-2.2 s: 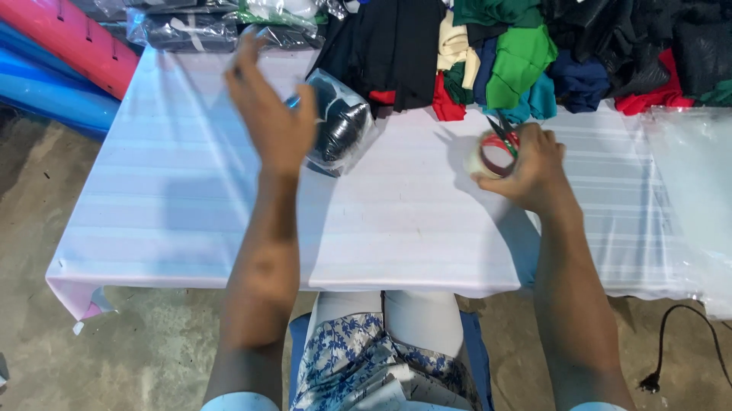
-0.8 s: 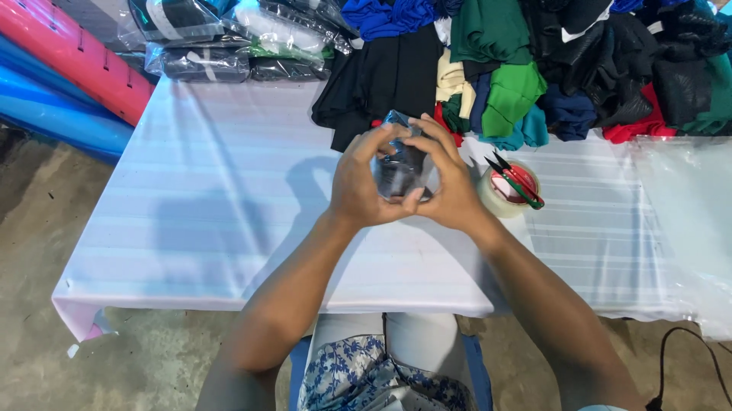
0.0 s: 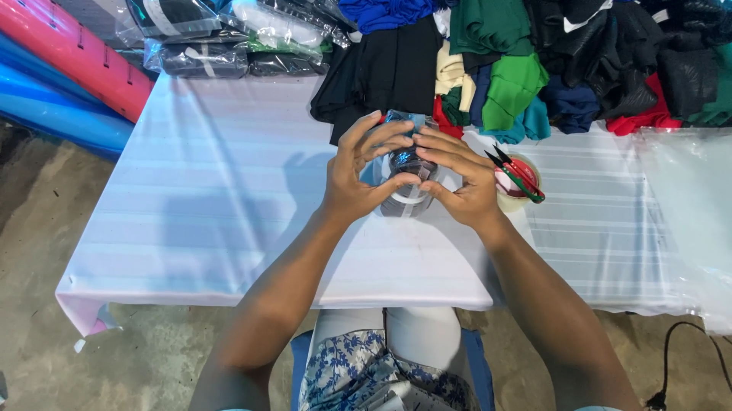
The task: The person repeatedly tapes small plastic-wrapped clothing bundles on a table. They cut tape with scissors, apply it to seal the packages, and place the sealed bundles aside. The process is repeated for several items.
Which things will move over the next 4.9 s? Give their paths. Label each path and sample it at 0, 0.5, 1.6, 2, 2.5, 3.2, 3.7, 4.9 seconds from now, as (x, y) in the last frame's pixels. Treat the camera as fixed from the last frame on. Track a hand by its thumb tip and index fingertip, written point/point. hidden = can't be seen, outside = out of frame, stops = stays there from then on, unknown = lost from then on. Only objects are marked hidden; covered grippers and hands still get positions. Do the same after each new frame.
left hand: (421, 175)/(383, 110) (421, 172)/(374, 116) (411, 156)/(362, 116) (407, 150)/(364, 113) (407, 152)/(375, 111) (411, 152)/(394, 106) (403, 158)/(374, 102) (407, 164)/(378, 114)
right hand: (412, 181)/(416, 152) (412, 192)/(418, 160) (425, 149)/(417, 162) (418, 144)/(418, 163) (417, 142)/(449, 119) (413, 152)/(430, 105) (420, 121)/(419, 89) (410, 146)/(450, 86)

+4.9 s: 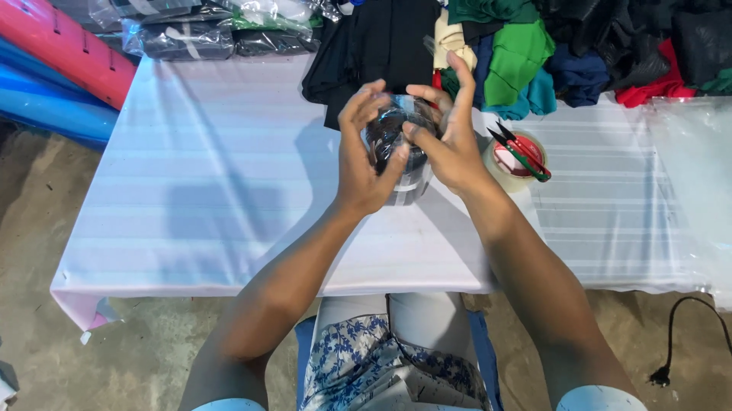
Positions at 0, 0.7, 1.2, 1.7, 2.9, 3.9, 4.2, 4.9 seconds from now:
plastic-wrapped black clothing bundle with white ribbon: (400, 146) (399, 144) (402, 144) (398, 144) (396, 144) (399, 143) (418, 139) (399, 151)
left hand: (404, 146)/(372, 92) (405, 137)/(368, 86) (404, 135)/(365, 82) (404, 136)/(364, 82) (397, 128)/(349, 87) (380, 121)/(356, 85) (395, 144)/(376, 82) (335, 109)/(352, 88)
right hand: (408, 127)/(450, 58) (413, 116)/(451, 64) (430, 110)/(428, 124) (408, 121)/(419, 137) (412, 116)/(457, 92) (433, 115)/(442, 91) (486, 102)/(440, 100) (475, 109)/(416, 93)

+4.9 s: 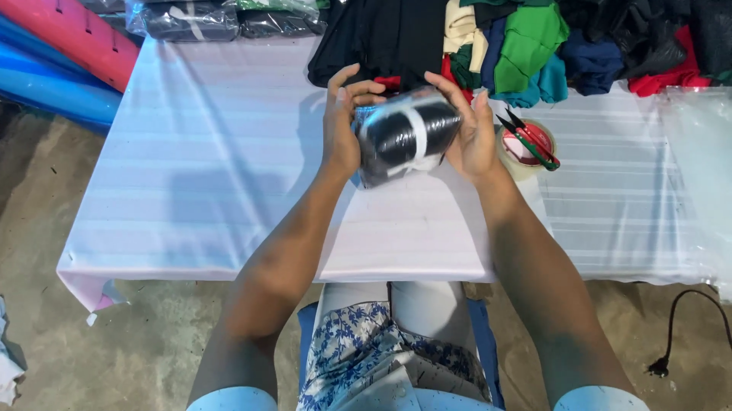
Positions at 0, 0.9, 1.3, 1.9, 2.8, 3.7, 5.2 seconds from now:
plastic-wrapped black clothing bundle with white ribbon: (406, 136) (406, 104) (402, 114) (404, 176) (370, 152) (334, 119) (326, 118)
clear tape roll with red core: (525, 148) (525, 148) (525, 148) (525, 148) (512, 142) (461, 118) (465, 167)
red and green thread snips: (530, 140) (530, 140) (530, 140) (530, 140) (517, 128) (496, 108) (520, 117)
left hand: (342, 90)/(359, 69) (348, 86)/(336, 74) (333, 85)/(341, 64) (385, 113)/(400, 102) (339, 127)/(375, 113) (290, 103)/(321, 78) (480, 188)/(454, 111)
right hand: (485, 93)/(425, 76) (482, 85)/(471, 79) (507, 88)/(492, 60) (464, 91)/(414, 105) (480, 157)/(555, 123) (443, 146)/(455, 105) (461, 137)/(501, 135)

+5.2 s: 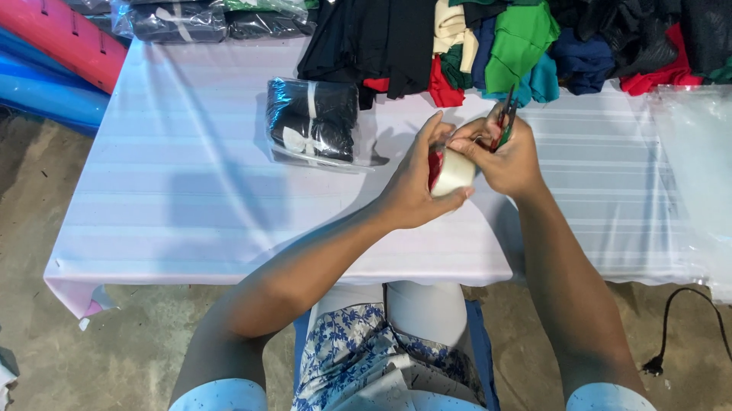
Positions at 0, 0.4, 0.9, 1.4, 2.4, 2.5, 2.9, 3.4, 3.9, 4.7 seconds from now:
clear tape roll with red core: (452, 171) (444, 185) (451, 202) (443, 204) (440, 170) (439, 170) (440, 174) (437, 177) (438, 178) (450, 157)
red and green thread snips: (507, 120) (516, 128) (517, 128) (502, 133) (498, 148) (497, 150) (480, 146) (480, 150) (470, 154) (489, 141)
left hand: (469, 191)/(442, 113) (463, 175)/(434, 121) (458, 194)/(446, 123) (455, 196)/(436, 106) (459, 196)/(424, 91) (459, 196)/(424, 91) (460, 203)/(433, 95) (458, 208)/(440, 102) (458, 207)/(438, 100) (462, 184)/(393, 77)
right hand: (450, 139)/(490, 137) (449, 134)/(488, 140) (454, 131)/(484, 141) (446, 136)/(484, 148) (499, 146)/(502, 147) (492, 152)/(494, 153) (470, 154)/(480, 154) (475, 156)/(489, 159) (456, 158)/(472, 158) (444, 197)/(478, 157)

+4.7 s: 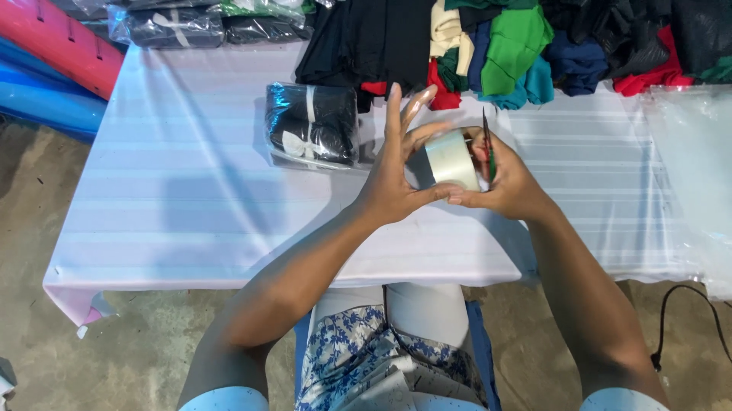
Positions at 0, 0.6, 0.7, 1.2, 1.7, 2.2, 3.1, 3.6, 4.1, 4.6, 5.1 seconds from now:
plastic-wrapped black clothing bundle with white ribbon: (312, 124) (314, 119) (326, 119) (406, 135) (414, 138) (409, 139) (408, 138) (406, 140) (402, 142) (399, 137) (402, 134)
clear tape roll with red core: (451, 162) (530, 163) (533, 164) (542, 163) stops
red and green thread snips: (488, 146) (537, 151) (536, 150) (553, 164) stops
left hand: (463, 188)/(395, 85) (357, 167)/(376, 117) (371, 158)/(362, 104) (423, 155)/(365, 112) (420, 177)/(357, 106) (410, 158)/(353, 107) (407, 143)/(349, 100) (411, 142)/(365, 59) (408, 143)/(355, 65) (413, 158)/(356, 73) (417, 138)/(359, 64)
right hand: (445, 201)/(478, 162) (507, 187)/(555, 161) (511, 177)/(562, 136) (416, 159)/(415, 111) (421, 187)/(426, 126) (417, 158)/(416, 144) (417, 135)/(420, 140) (422, 145)/(416, 128) (413, 137)/(411, 138) (415, 139)/(417, 139) (420, 130)/(417, 130)

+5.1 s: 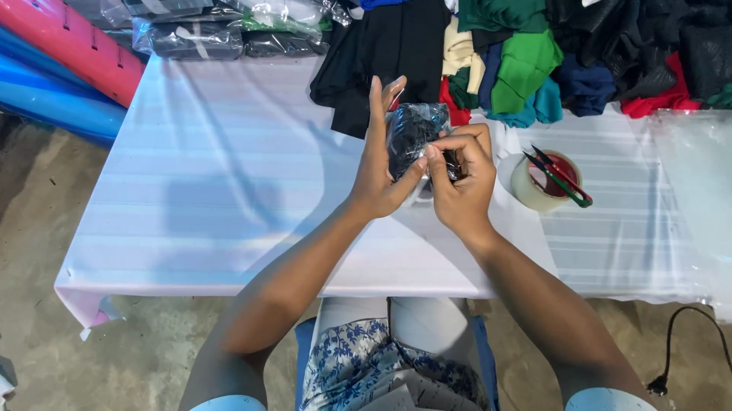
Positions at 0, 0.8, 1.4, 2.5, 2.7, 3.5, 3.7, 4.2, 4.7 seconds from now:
left hand: (429, 152)/(375, 78) (422, 153)/(387, 90) (419, 151)/(370, 81) (417, 150)/(377, 82) (408, 153)/(376, 84) (418, 157)/(382, 82) (418, 154)/(382, 84) (423, 147)/(375, 78) (413, 140)/(374, 81)
right hand: (432, 143)/(430, 144) (401, 84)/(394, 80) (424, 132)/(424, 128) (415, 148)/(414, 139) (412, 153)/(416, 141) (412, 135)/(413, 138) (409, 134)/(414, 136) (407, 134)/(408, 130) (426, 121)/(432, 81)

